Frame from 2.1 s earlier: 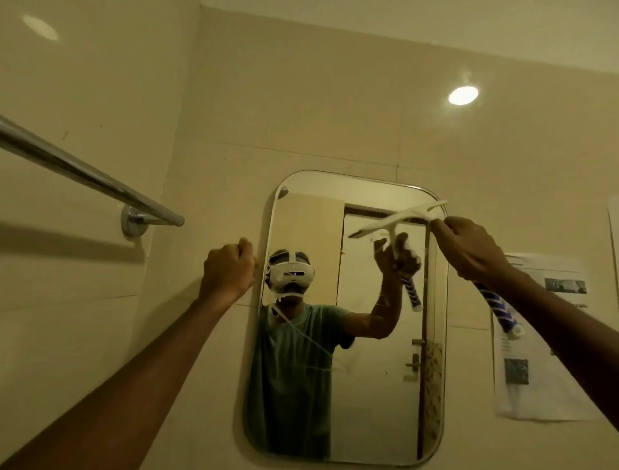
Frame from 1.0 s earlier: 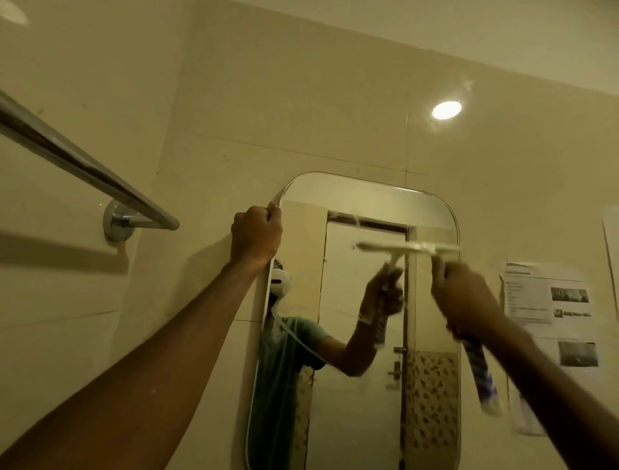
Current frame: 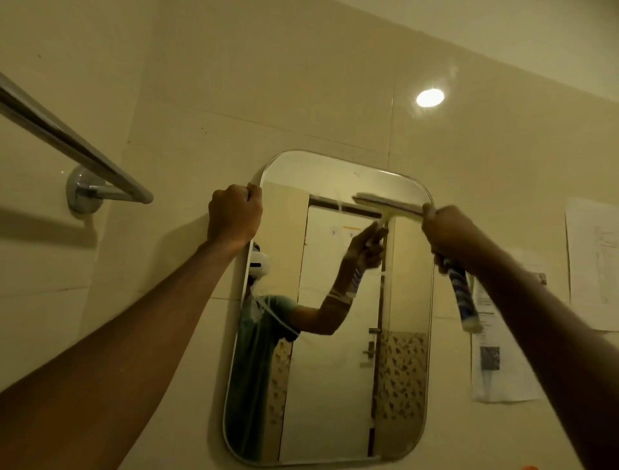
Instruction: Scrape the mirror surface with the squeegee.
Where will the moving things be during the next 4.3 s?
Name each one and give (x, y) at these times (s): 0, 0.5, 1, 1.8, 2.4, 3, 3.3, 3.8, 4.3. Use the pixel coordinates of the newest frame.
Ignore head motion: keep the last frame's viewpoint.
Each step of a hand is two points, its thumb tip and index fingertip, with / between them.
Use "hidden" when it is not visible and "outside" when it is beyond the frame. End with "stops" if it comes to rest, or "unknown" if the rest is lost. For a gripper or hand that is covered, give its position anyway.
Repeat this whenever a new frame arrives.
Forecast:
white squeegee with blue striped handle: (428, 212) (395, 180) (375, 170) (331, 258) (323, 276) (358, 271) (410, 209) (414, 220) (419, 271)
left hand: (248, 178)/(253, 211) (248, 178)/(252, 212) (248, 177)/(252, 212) (233, 176)/(255, 205) (227, 175)/(258, 207) (243, 193)/(254, 217) (241, 195)/(254, 216) (239, 193)/(256, 217) (239, 222)/(249, 247)
right hand: (423, 207)/(424, 234) (391, 176)/(388, 191) (372, 166)/(372, 181) (321, 262)/(322, 289) (311, 285)/(311, 307) (354, 270)/(353, 303) (407, 205)/(404, 235) (410, 212)/(407, 244) (414, 271)/(410, 303)

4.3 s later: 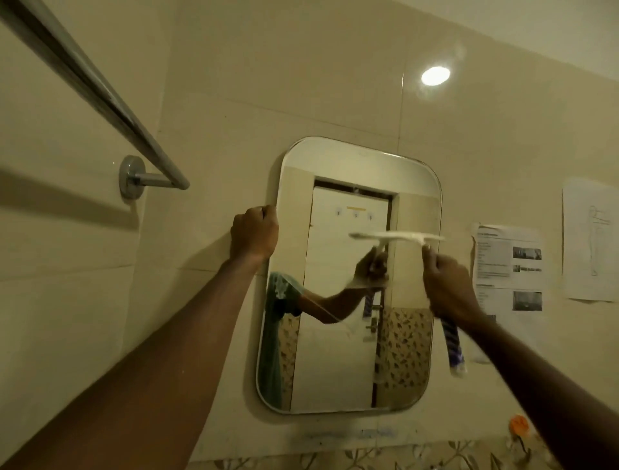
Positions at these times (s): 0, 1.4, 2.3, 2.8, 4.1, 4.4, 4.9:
white squeegee with blue striped handle: (427, 247) (399, 171) (351, 327) (322, 290) (388, 370) (424, 289) (425, 319)
left hand: (264, 205)/(274, 227) (259, 203)/(268, 229) (259, 204)/(269, 228) (252, 204)/(273, 225) (265, 229)/(269, 250) (263, 252)/(264, 271) (263, 252)/(263, 272)
right hand: (423, 247)/(418, 275) (396, 161)/(389, 186) (346, 334)/(336, 356) (313, 305)/(310, 318) (385, 375)/(374, 405) (424, 291)/(415, 318) (426, 325)/(414, 352)

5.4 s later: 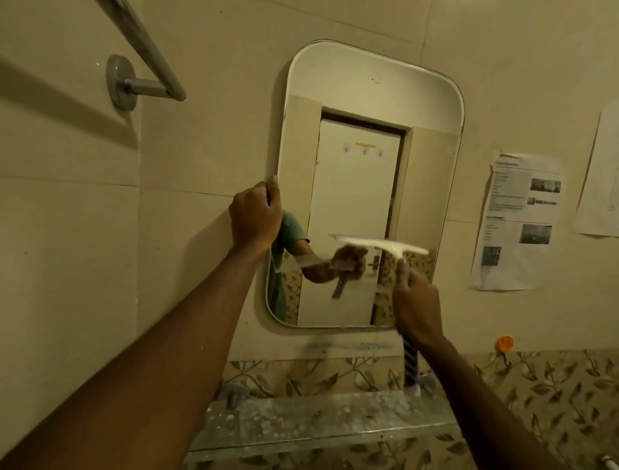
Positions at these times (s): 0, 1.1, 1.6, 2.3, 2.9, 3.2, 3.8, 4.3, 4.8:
white squeegee with blue striped handle: (399, 257) (333, 263) (376, 277) (421, 282) (413, 309) (408, 283) (380, 237) (365, 219) (386, 262)
left hand: (272, 176)/(272, 197) (261, 167)/(271, 201) (271, 193)/(274, 206) (269, 204)/(269, 211) (267, 207)/(272, 220) (266, 208)/(271, 220) (264, 207)/(269, 218) (265, 206)/(272, 224) (267, 208)/(271, 229)
right hand: (399, 261)/(385, 286) (335, 269)/(321, 292) (375, 283)/(362, 310) (422, 284)/(406, 309) (413, 315)/(398, 341) (408, 286)/(393, 311) (380, 238)/(363, 267) (367, 220)/(352, 251) (389, 267)/(375, 294)

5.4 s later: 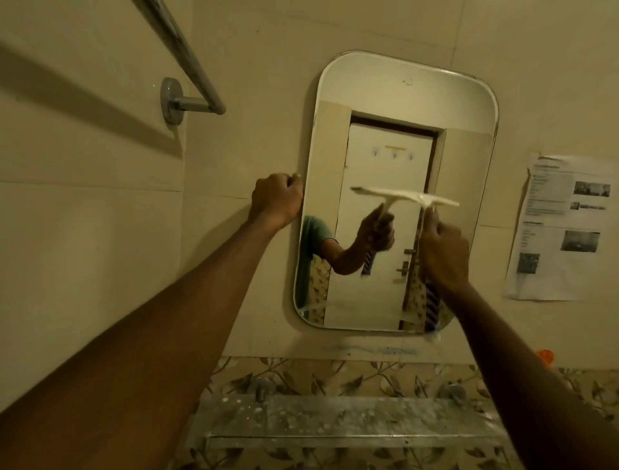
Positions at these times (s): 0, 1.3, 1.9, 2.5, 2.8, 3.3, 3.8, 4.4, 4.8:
white squeegee with blue striped handle: (427, 205) (387, 215) (453, 103) (451, 267) (458, 245) (435, 301) (414, 311) (326, 324) (323, 310)
left hand: (300, 170)/(301, 192) (302, 143)/(306, 174) (311, 88)/(314, 118) (310, 119)/(310, 142) (303, 162)/(305, 185) (296, 183)/(302, 208) (294, 189)/(301, 212) (295, 187)/(300, 219) (297, 207)/(304, 224)
right hand: (431, 206)/(416, 241) (384, 222)/(376, 250) (458, 95)/(446, 136) (457, 268)/(436, 294) (465, 245)/(446, 268) (437, 301)/(420, 321) (414, 312)/(399, 339) (328, 326)/(345, 335) (330, 315)/(350, 333)

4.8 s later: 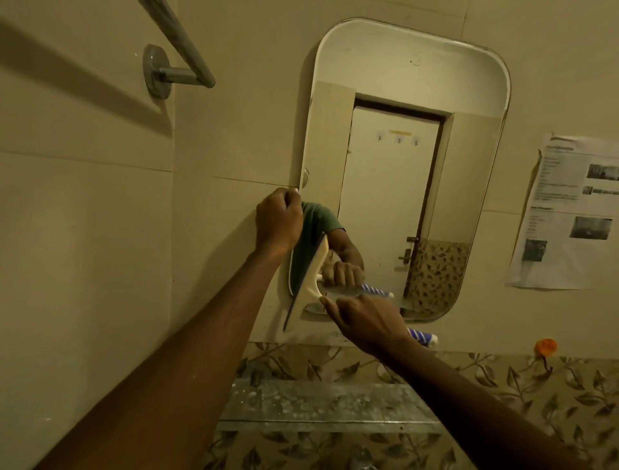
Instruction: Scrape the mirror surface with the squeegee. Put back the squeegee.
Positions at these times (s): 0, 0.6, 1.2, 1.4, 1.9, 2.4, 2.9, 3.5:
white squeegee with blue striped handle: (318, 296) (351, 312) (441, 336) (457, 347) (564, 429) outside outside outside
left hand: (292, 188)/(300, 206) (301, 202)/(298, 203) (331, 218)/(310, 212) (357, 246)/(325, 225) (477, 365)/(464, 329) outside outside outside
right hand: (325, 300)/(346, 319) (358, 305)/(367, 328) (453, 334)/(460, 349) (469, 345)/(469, 346) (583, 430)/outside outside outside outside

